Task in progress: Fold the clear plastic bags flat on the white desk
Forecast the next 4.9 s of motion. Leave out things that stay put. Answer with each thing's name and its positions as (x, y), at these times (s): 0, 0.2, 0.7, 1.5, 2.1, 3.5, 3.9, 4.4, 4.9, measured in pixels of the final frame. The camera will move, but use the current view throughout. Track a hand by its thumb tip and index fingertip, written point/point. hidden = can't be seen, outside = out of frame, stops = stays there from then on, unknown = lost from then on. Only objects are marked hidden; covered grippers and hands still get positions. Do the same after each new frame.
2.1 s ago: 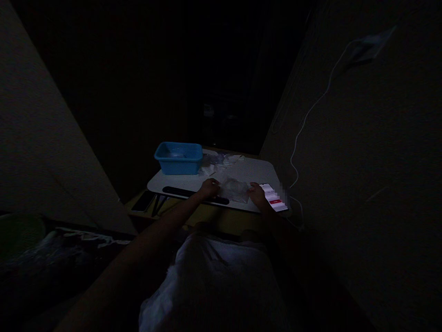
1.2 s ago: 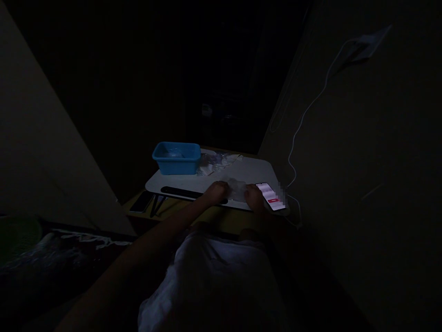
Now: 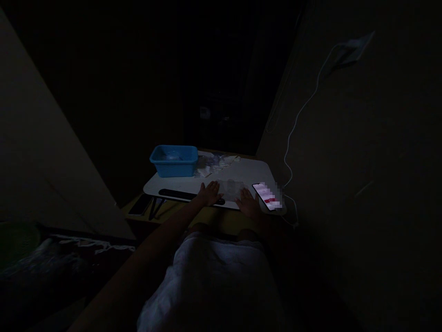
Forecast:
right hand: (237, 199)/(240, 190) (236, 199)/(242, 191) (237, 199)/(242, 191) (236, 191)/(235, 183) (230, 192)/(235, 184) stops

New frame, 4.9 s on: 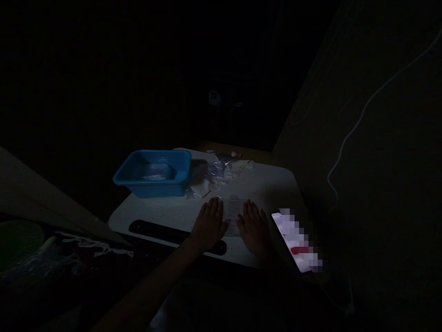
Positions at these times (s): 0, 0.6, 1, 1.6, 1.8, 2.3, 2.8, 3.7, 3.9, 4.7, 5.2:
right hand: (238, 217)/(243, 204) (229, 219)/(232, 204) (238, 217)/(243, 203) (238, 217)/(242, 203) (238, 217)/(242, 203) (240, 216)/(244, 203) (244, 223)/(246, 207) (232, 218)/(235, 202) (238, 216)/(243, 203) stops

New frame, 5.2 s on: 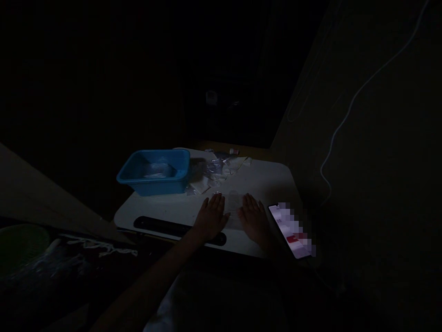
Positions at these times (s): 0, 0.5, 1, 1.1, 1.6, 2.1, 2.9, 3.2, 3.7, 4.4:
left hand: (228, 213)/(224, 198) (228, 214)/(225, 198) (227, 211)/(219, 196) (226, 215)/(224, 198) (221, 220)/(231, 213) (219, 209)/(221, 209) (222, 198)/(216, 202) (221, 195)/(218, 200) (231, 196)/(230, 196) (233, 203)/(235, 193)
right hand: (240, 209)/(243, 197) (232, 216)/(232, 203) (240, 215)/(242, 201) (241, 214)/(242, 200) (246, 229)/(240, 213) (248, 213)/(244, 213) (249, 206)/(251, 209) (248, 206)/(247, 197) (238, 196)/(241, 199) (235, 200)/(241, 201)

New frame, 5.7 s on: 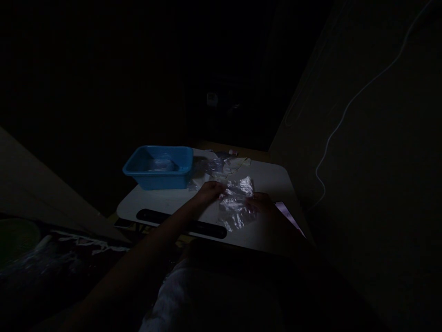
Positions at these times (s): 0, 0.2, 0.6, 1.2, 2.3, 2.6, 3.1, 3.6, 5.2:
right hand: (246, 199)/(249, 205) (247, 198)/(249, 204) (247, 195)/(247, 202) (248, 199)/(247, 201) (249, 200)/(248, 195) (250, 203)/(245, 194) (250, 211)/(242, 197) (257, 205)/(254, 195) (237, 216)/(243, 199)

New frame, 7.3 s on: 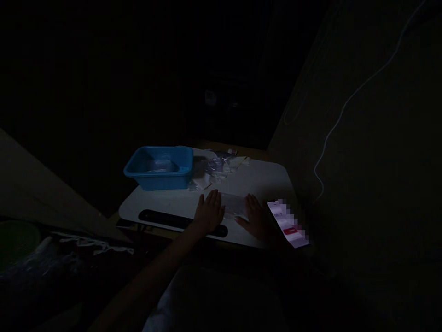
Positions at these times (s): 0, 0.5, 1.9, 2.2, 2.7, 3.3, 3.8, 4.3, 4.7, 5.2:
left hand: (223, 206)/(220, 194) (224, 207)/(221, 194) (222, 208)/(220, 195) (222, 208)/(220, 195) (220, 206)/(214, 192) (259, 211)/(251, 198) (232, 206)/(229, 195) unknown
right hand: (236, 217)/(244, 198) (238, 214)/(247, 198) (242, 213)/(249, 199) (242, 210)/(249, 195) (237, 212)/(242, 198) (239, 217)/(236, 199) (235, 215)/(242, 198) (238, 213)/(242, 199) (243, 202)/(242, 194) (245, 200)/(244, 198)

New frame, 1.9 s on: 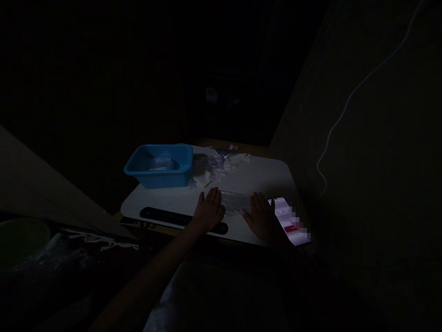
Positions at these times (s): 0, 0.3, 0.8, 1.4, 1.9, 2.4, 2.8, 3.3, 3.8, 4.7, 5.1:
left hand: (222, 206)/(221, 193) (223, 205)/(221, 192) (220, 204)/(215, 189) (259, 209)/(252, 196) (233, 204)/(230, 193) unknown
right hand: (243, 211)/(250, 197) (242, 208)/(250, 192) (238, 210)/(243, 196) (240, 214)/(237, 197) (235, 212)/(243, 196) (239, 210)/(243, 196) (244, 200)/(243, 191) (246, 198)/(245, 195) (245, 194)/(245, 198) (247, 190)/(243, 185) (239, 187)/(240, 187)

